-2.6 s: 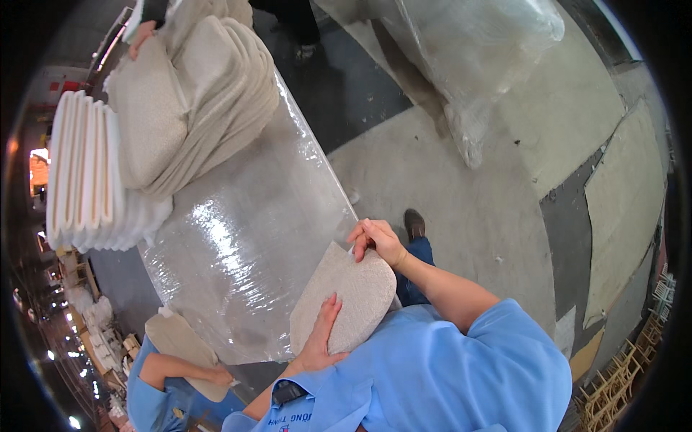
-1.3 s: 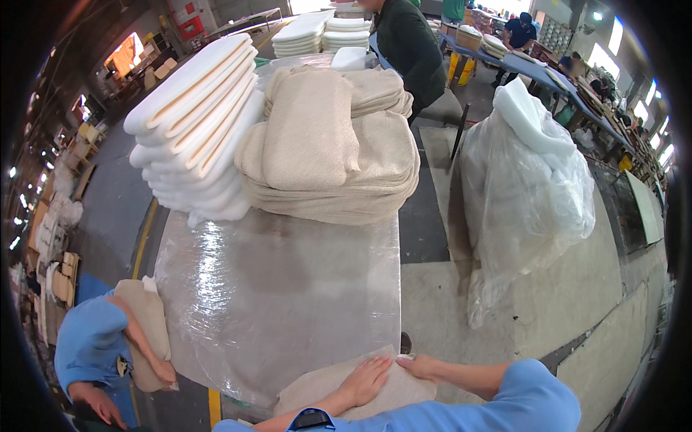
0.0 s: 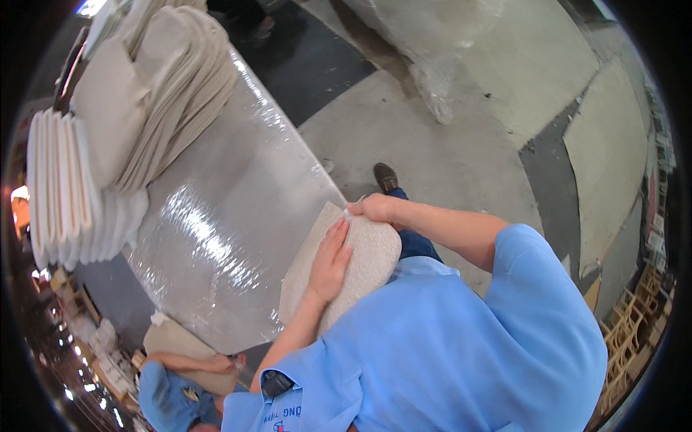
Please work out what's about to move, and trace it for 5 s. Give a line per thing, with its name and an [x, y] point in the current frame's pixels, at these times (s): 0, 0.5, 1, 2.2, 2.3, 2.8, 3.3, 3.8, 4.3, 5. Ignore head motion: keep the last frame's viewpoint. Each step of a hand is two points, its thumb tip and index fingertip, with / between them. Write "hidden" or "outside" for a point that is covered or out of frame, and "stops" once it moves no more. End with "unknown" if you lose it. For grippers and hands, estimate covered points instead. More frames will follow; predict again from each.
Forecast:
padded panel in beige fabric cover: [344, 270] [312, 276] [340, 260] [327, 378] [319, 384] [322, 408] [321, 409] [304, 384] [249, 349] [282, 255]
left hand: [346, 247]/[340, 223] [321, 295]/[288, 247] [343, 225]/[333, 184] [269, 349]/[198, 280] [264, 368]/[212, 322] [266, 394]/[272, 390] [239, 387]/[272, 388] [218, 364]/[244, 368] [243, 366]/[202, 358] [203, 256]/[209, 222]
right hand: [344, 207]/[350, 222] [338, 163]/[323, 179] [373, 143]/[350, 128] [379, 383]/[337, 242] [323, 366]/[280, 258] [278, 360]/[281, 352] [259, 359]/[268, 354] [242, 333]/[244, 326] [282, 356]/[266, 317] [184, 217]/[197, 208]

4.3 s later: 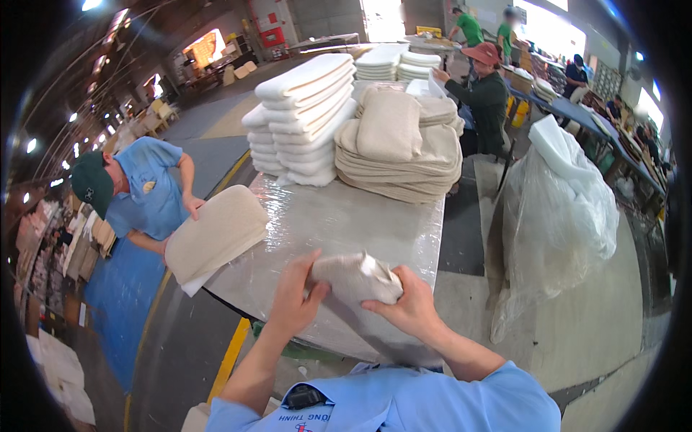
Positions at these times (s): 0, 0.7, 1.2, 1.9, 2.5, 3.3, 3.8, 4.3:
padded panel in beige fabric cover: [355, 283] [382, 288] [389, 285] [385, 236] [384, 241] [393, 259] [388, 236] [385, 232]
left hand: [330, 287]/[319, 254] [349, 238]/[366, 234] [368, 219]/[371, 231] [375, 219]/[378, 223] [381, 224]/[375, 222] [383, 258]/[396, 274] [375, 213]/[388, 227] [385, 197]/[391, 214]
right hand: [366, 306]/[387, 281] [370, 214]/[369, 221] [374, 215]/[377, 219] [385, 221]/[385, 223] [382, 221]/[374, 214] [392, 228]/[388, 226] [391, 231]/[392, 232] [384, 229]/[384, 229]

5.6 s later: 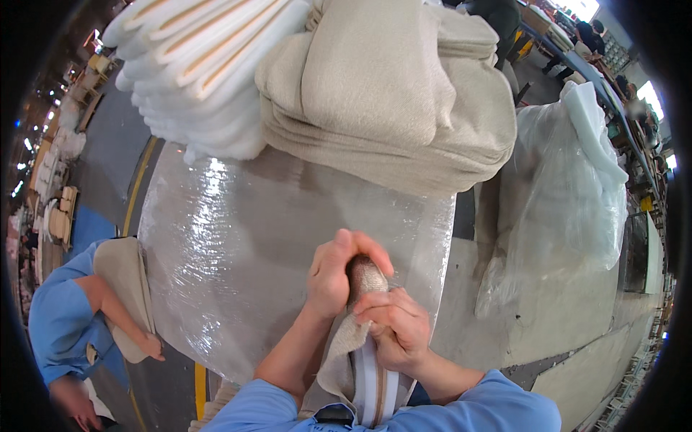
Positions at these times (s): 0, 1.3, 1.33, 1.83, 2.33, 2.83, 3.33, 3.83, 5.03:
padded panel in beige fabric cover: [368, 356] [362, 344] [361, 345] [362, 339] [361, 352] [369, 325] outside outside [295, 427]
left hand: [346, 239]/[382, 265] [353, 299]/[349, 301] [354, 298]/[349, 302] [371, 213]/[390, 231] [382, 245]/[384, 258] [339, 229]/[368, 224] outside/[342, 348] outside/[301, 357] outside
right hand: [362, 320]/[360, 318] [359, 291]/[356, 285] [356, 289]/[352, 281] [355, 300]/[351, 300] [356, 314]/[345, 312] [379, 200]/[360, 196] outside/[467, 292] outside/[409, 340] [330, 351]/[320, 334]

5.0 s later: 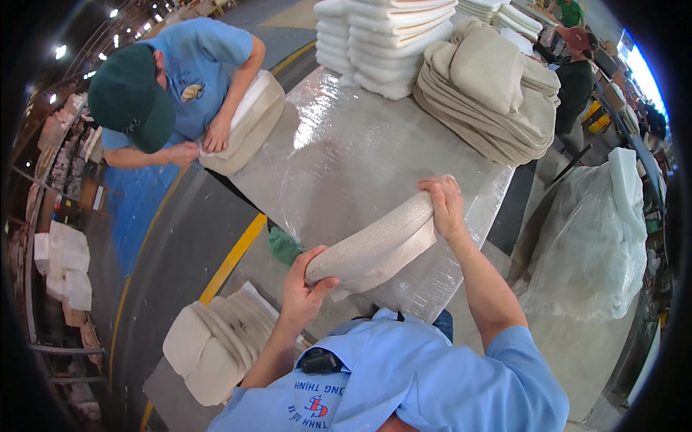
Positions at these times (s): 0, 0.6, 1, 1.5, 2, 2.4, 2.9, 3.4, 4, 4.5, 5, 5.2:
padded panel in beige fabric cover: [375, 251] [399, 240] [467, 222] [467, 247] [437, 264] [451, 274] [445, 267] [464, 268] [476, 261] [485, 259] stops
left hand: [342, 278]/[323, 248] [336, 300]/[337, 266] [383, 251]/[372, 195] [423, 246]/[428, 222] [455, 237]/[444, 236] [455, 233]/[455, 243] [451, 230]/[453, 243] [498, 214]/[507, 203] [505, 212]/[507, 212] [503, 215]/[504, 215] [504, 221]/[506, 220] [504, 224]/[503, 222]
right hand: [437, 183]/[425, 186] [478, 171]/[453, 176] [553, 175]/[528, 209] [526, 253]/[522, 235] [511, 225]/[501, 216] [524, 240]/[500, 235] [500, 209]/[493, 223] [514, 233]/[508, 224] [510, 225]/[509, 225] [522, 235]/[518, 227] [515, 205]/[511, 200] [507, 201]/[506, 199]

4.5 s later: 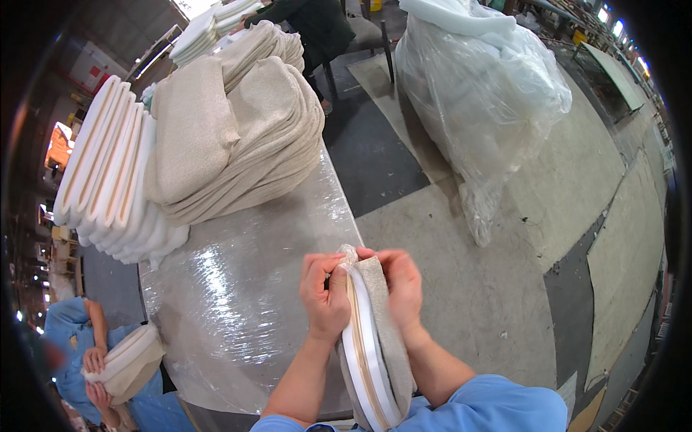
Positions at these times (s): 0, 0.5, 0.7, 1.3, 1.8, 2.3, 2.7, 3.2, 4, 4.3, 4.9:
padded panel in beige fabric cover: [370, 340] [371, 335] [371, 338] [364, 335] [365, 337] [355, 343] [349, 344] [325, 345] [317, 340] stops
left hand: [340, 267]/[342, 266] [349, 273]/[348, 272] [352, 274]/[349, 275] [345, 264]/[344, 266] [349, 263]/[350, 262] [331, 266]/[333, 264] [321, 273]/[319, 273] [275, 286]/[281, 284] [275, 276]/[274, 262] [269, 279]/[270, 272] [283, 281]/[280, 273]
right hand: [387, 252]/[373, 251] [342, 235]/[333, 235] [332, 241]/[330, 238] [366, 256]/[367, 234] [363, 284]/[380, 281] [344, 291]/[352, 289] [325, 240]/[316, 256] [276, 237]/[277, 266] [271, 246]/[274, 261] [274, 253]/[265, 268] [272, 254]/[286, 269]

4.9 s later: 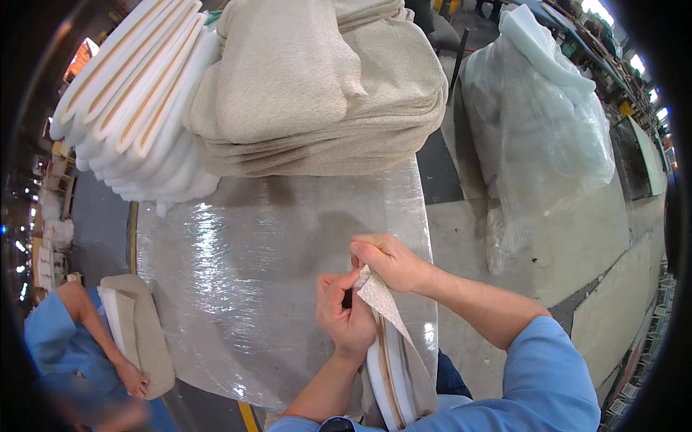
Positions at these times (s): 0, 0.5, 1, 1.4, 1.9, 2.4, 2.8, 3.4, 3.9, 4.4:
padded panel in beige fabric cover: [391, 351] [392, 349] [382, 344] [380, 342] [359, 355] [313, 368] [291, 404] [366, 376] [395, 353] [384, 352]
left hand: [362, 281]/[362, 272] [367, 281]/[366, 273] [367, 289]/[372, 283] [355, 291]/[363, 291] [334, 315]/[344, 316] [273, 367]/[274, 365] outside [274, 428]/[280, 429] [363, 430]/[353, 412] [356, 260]/[344, 243]
right hand: [355, 246]/[362, 265] [370, 251]/[354, 261] [359, 234]/[341, 260] [349, 238]/[335, 266] [325, 257]/[314, 258] [334, 338]/[320, 352] [371, 388]/[365, 395] [450, 270]/[425, 274] [418, 224]/[394, 225] [369, 253]/[363, 233]

